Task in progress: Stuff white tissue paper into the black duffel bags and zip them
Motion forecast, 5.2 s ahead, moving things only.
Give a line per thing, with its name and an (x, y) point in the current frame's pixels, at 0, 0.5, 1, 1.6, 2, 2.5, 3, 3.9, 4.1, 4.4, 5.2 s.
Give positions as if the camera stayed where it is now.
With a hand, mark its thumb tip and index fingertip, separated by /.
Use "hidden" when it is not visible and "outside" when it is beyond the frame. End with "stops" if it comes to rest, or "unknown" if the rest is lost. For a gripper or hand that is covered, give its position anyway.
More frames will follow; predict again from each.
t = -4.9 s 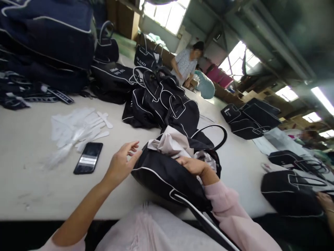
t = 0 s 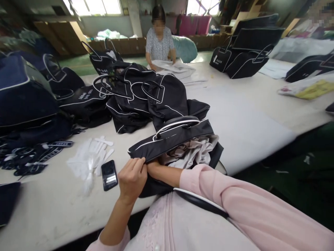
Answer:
black duffel bag with white piping: (176, 155) (180, 162) (178, 156) (161, 162) (156, 162) (158, 162) (162, 157) (191, 143) (189, 143) (182, 143) (199, 139)
crumpled white tissue paper: hidden hidden hidden (171, 174) (158, 173) (168, 151) (183, 148) (194, 146) (193, 147) (189, 142) (196, 148)
left hand: (143, 161)/(147, 162) (147, 167)/(153, 164) (135, 171)/(137, 171) (128, 182)/(127, 176) (127, 180)/(128, 170) (144, 152)/(137, 138) (155, 149)/(160, 140) unknown

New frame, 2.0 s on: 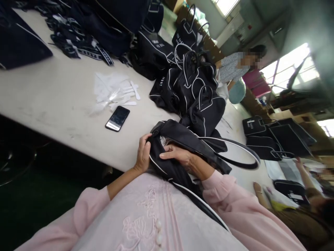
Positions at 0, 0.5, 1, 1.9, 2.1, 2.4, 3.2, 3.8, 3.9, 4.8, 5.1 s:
black duffel bag with white piping: (185, 155) (195, 159) (185, 153) (218, 168) (216, 166) (206, 159) (227, 172) (216, 170) (216, 170) (236, 184) (231, 179)
crumpled white tissue paper: (185, 166) (203, 157) (200, 162) (218, 172) (211, 170) (208, 163) (215, 174) (213, 175) (212, 174) (232, 180) (240, 182)
left hand: (149, 143)/(152, 136) (196, 143)/(199, 127) (188, 144)/(196, 141) unknown
right hand: (161, 156)/(159, 158) (195, 165)/(189, 154) (185, 157)/(180, 154) (222, 190)/(217, 190) (230, 189)/(223, 187) (217, 178)/(209, 176) (242, 193)/(235, 184) (224, 204)/(223, 201) (225, 205)/(222, 201) (246, 190)/(241, 186) (238, 181)/(235, 178)

